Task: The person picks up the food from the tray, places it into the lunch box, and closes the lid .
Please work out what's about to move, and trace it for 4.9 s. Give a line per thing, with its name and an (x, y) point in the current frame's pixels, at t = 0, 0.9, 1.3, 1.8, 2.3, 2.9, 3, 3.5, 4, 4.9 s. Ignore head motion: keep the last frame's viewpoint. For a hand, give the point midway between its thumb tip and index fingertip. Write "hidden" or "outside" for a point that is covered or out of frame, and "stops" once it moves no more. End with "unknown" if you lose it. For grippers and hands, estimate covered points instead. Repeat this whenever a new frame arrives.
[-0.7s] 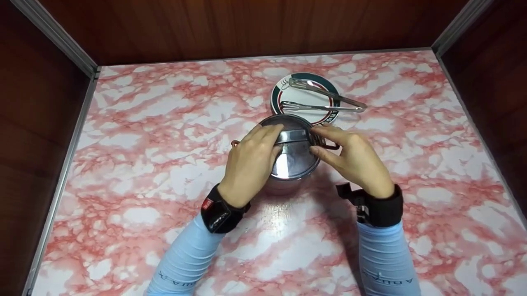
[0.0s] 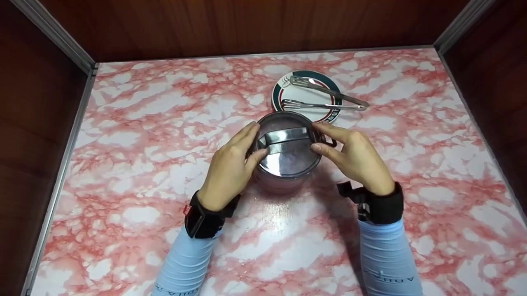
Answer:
left hand: (266, 133) (265, 135) (261, 138) (261, 136) (256, 142) (257, 138) (258, 138) (260, 136) (260, 136) (256, 130)
right hand: (316, 132) (315, 133) (333, 123) (323, 133) (323, 135) (320, 136) (319, 136) (319, 137) (320, 141) (317, 133)

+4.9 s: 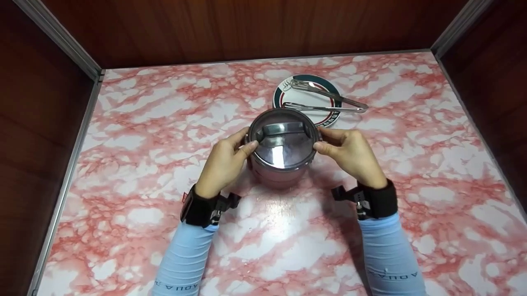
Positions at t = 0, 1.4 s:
left hand: (258, 131) (254, 121)

